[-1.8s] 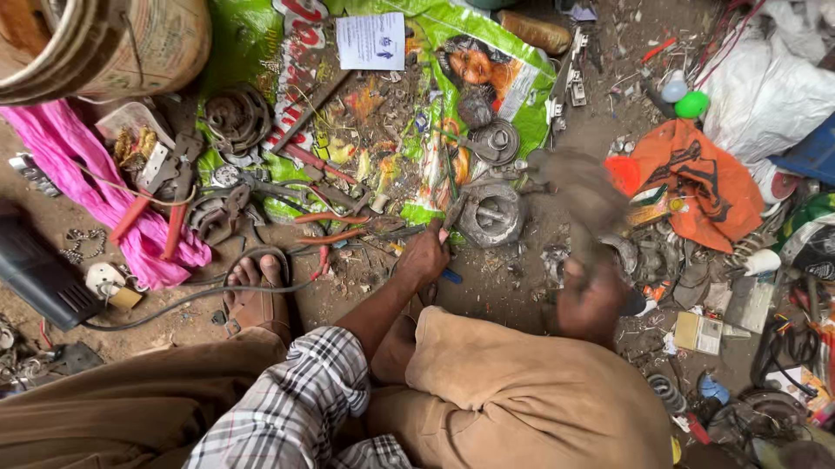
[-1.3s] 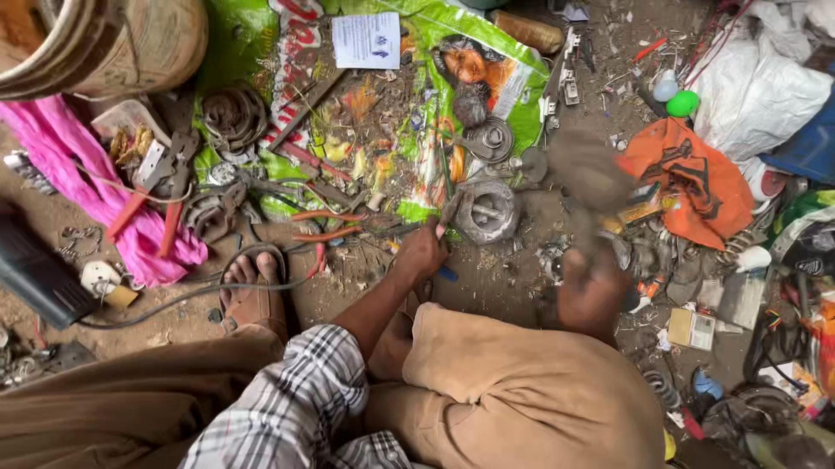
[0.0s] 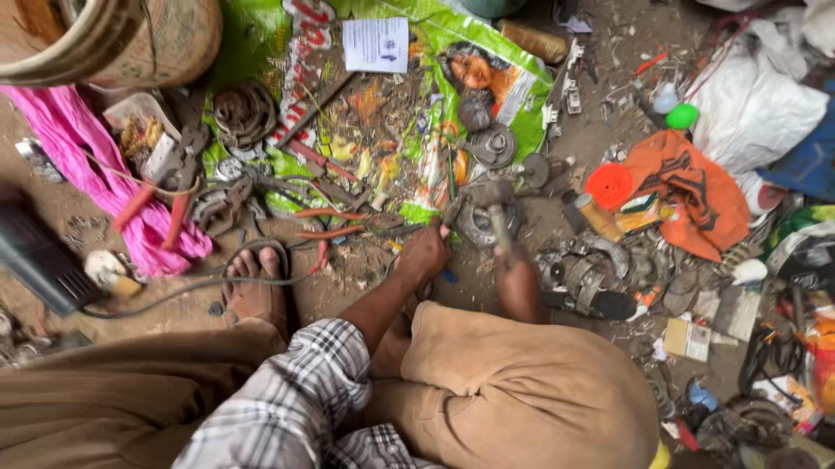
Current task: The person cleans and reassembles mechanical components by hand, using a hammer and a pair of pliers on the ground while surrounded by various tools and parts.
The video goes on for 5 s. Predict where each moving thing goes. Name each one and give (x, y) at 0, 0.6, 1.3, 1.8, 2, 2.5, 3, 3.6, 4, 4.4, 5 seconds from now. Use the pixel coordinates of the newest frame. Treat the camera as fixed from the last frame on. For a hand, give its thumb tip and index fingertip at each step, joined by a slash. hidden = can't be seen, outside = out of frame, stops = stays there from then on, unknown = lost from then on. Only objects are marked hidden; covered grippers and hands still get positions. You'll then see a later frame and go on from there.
hammer: (500, 221) (500, 230) (558, 219) (563, 225) (484, 226) (539, 239) (496, 294) stops
metal pliers: (450, 215) (451, 219) (450, 218) (447, 213) (442, 209) (446, 215) (453, 224) (457, 225) (448, 223) (431, 219) (429, 213)
left hand: (444, 242)/(438, 232) (443, 238)/(436, 227) (442, 245)/(436, 229) (440, 238)/(432, 225) (443, 239)/(431, 225) (438, 242)/(432, 225) (444, 260)/(440, 228) (449, 260)/(444, 227) (444, 250)/(442, 230) (430, 240)/(425, 220) (426, 243)/(423, 224)
right hand: (498, 252)/(508, 258) (505, 266)/(509, 271) (532, 265)/(543, 272) (529, 263)/(536, 261) (489, 252)/(503, 260) (534, 270)/(541, 279) (485, 220)/(490, 199) (486, 217)/(492, 207) (497, 226)/(507, 209) (481, 210)/(482, 200) (503, 211)/(497, 204)

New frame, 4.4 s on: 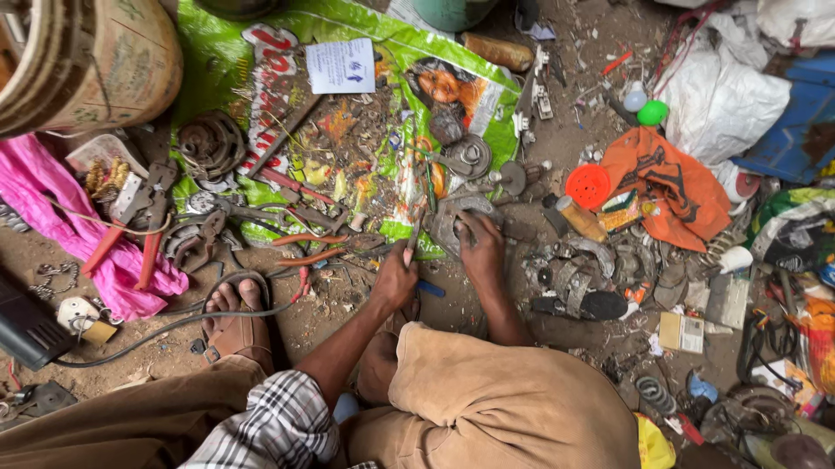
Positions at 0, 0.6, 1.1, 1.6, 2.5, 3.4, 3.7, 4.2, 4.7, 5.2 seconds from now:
hammer: (480, 312) (480, 312) (480, 312) (480, 312) (480, 312) (480, 312) (480, 312) (480, 312) (502, 278) (469, 257)
small metal piece: (476, 236) (473, 233) (472, 236) (472, 242) (477, 254) (404, 165) hidden hidden hidden hidden
left hand: (414, 258)/(407, 238) (410, 262)/(406, 243) (410, 260)/(406, 243) (412, 261)/(410, 246) (413, 261)/(411, 246) (410, 259)/(405, 237) (421, 263)/(418, 250) stops
right hand: (462, 226)/(463, 216) (482, 228)/(476, 221) (485, 236)/(480, 222) (492, 246)/(490, 229) (498, 266)/(497, 246) (398, 168)/(396, 161) outside (517, 254)/(530, 250) (500, 281)/(511, 279) (479, 278)/(483, 273)

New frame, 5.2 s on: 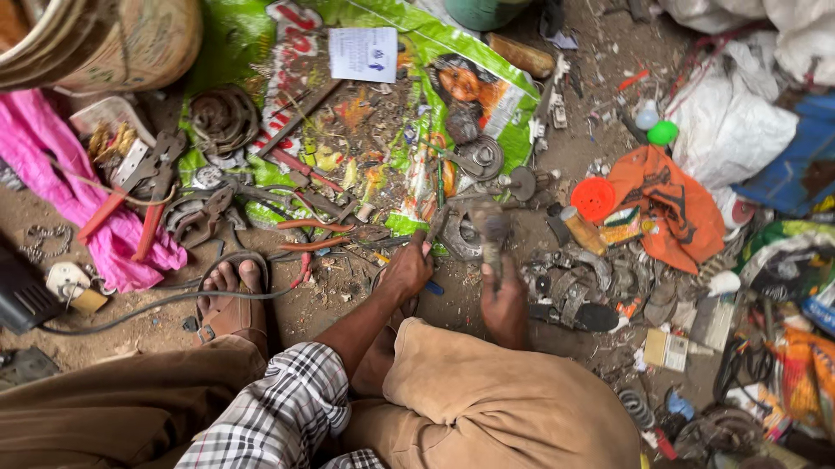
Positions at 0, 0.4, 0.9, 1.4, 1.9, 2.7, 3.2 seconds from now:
hammer: (492, 245) (475, 232) (457, 237) (477, 240) (485, 254) (518, 275) hidden
right hand: (487, 268)/(490, 263) (487, 260)/(488, 259) (480, 256)/(484, 257) (488, 254)/(489, 253) (483, 267)/(488, 268) (507, 275)/(517, 269) (463, 223)/(460, 215)

